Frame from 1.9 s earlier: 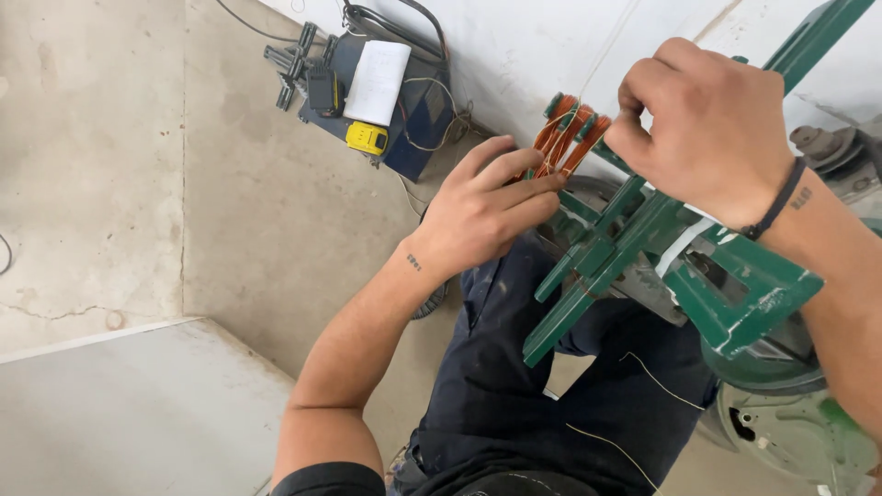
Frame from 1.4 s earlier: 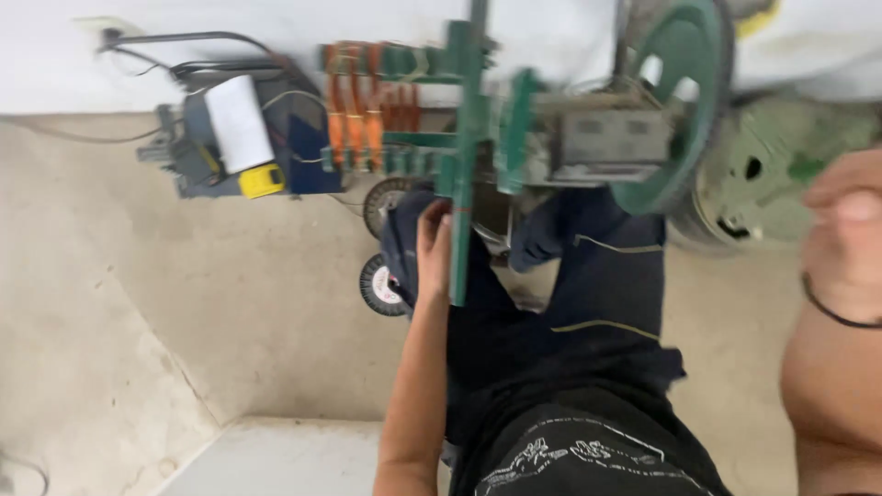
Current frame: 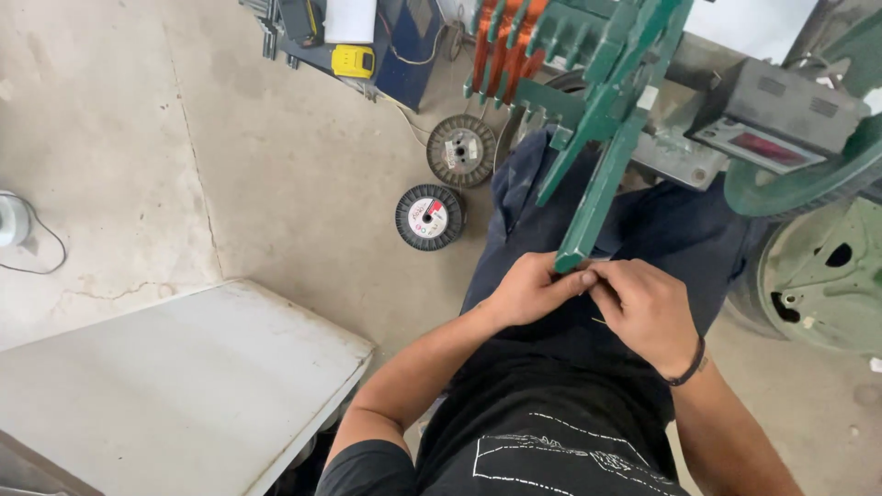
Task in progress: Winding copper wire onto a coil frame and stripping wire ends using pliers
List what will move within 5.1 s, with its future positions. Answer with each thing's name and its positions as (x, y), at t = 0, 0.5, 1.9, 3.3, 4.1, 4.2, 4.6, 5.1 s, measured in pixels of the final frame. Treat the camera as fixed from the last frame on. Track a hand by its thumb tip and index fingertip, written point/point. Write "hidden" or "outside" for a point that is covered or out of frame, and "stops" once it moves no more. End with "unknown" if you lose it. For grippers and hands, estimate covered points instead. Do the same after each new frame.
green winding frame with copper coils: (593, 62) (593, 34) stops
short pale tie wire: (626, 264) (561, 268) (477, 79) (487, 82) (483, 76) (481, 74) (472, 82) (499, 80)
left hand: (591, 280)/(592, 271) (440, 130)/(444, 133) (461, 45)/(439, 57) (442, 108)/(455, 92) (439, 89)/(444, 81) (430, 89)/(439, 83) (415, 91)/(433, 84) (427, 69)/(429, 70)
right hand: (594, 281)/(591, 276) (566, 256)/(566, 250) (469, 66)/(465, 58) (453, 107)/(475, 108) (467, 70)/(493, 84) (461, 60)/(495, 81) (437, 64)/(466, 71) (494, 78)/(521, 101)

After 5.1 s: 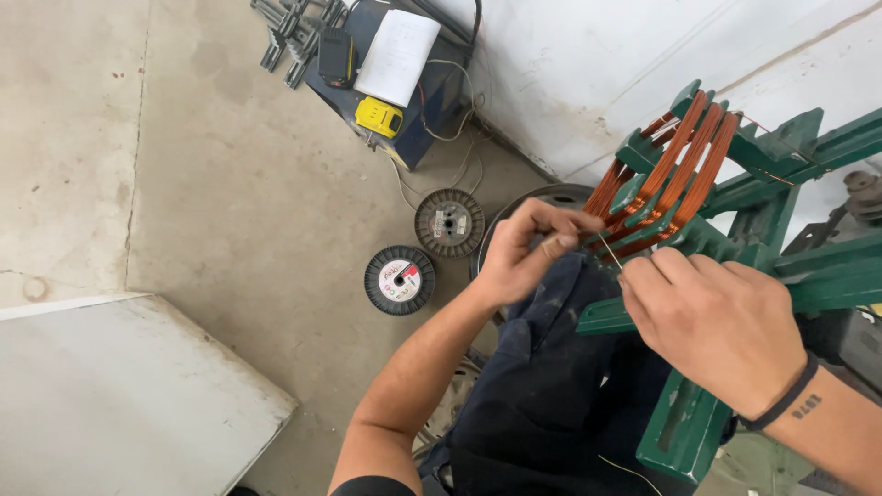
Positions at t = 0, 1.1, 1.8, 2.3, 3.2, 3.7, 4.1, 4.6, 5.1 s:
short pale tie wire: (608, 248) (580, 242) (593, 237) stops
short pale tie wire: (633, 471) (633, 471) (633, 471) (633, 471) (651, 480) (633, 402) (663, 408) stops
left hand: (571, 235)/(568, 234) (567, 256)/(569, 254) (565, 224)/(560, 219) (558, 345)/(561, 343) (674, 448)/(672, 448) (666, 387)/(674, 390) (678, 416)/(679, 411) (679, 402)/(677, 417) (684, 407)/(685, 415)
right hand: (634, 265)/(664, 301) (591, 242)/(626, 272) (647, 269)/(669, 316) outside/(761, 476) outside (646, 426)/(650, 430) (694, 411)/(675, 427) (680, 413)/(678, 414) (676, 417)/(680, 407)

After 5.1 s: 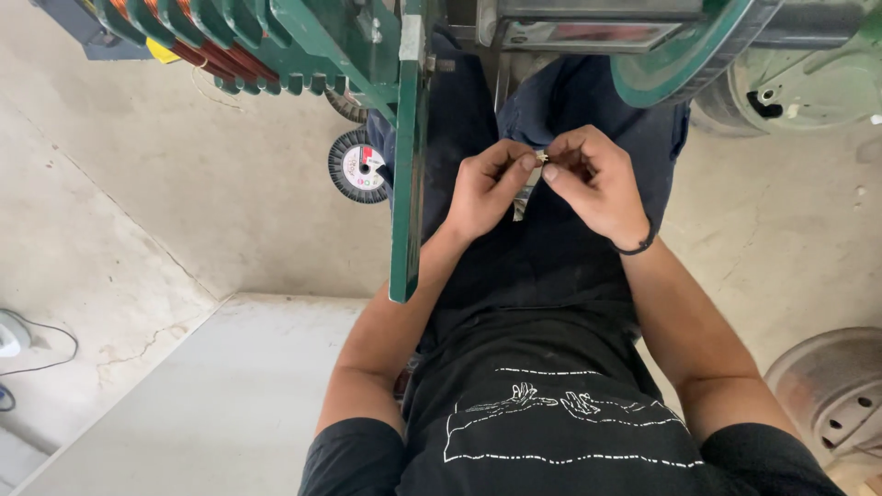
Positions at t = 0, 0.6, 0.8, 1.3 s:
left hand: (530, 156)/(538, 163) (538, 164)/(542, 143) (539, 172)/(546, 165) (518, 163)/(530, 146)
right hand: (547, 165)/(549, 150) (547, 161)/(550, 162) (543, 163)/(546, 167) (552, 162)/(554, 165)

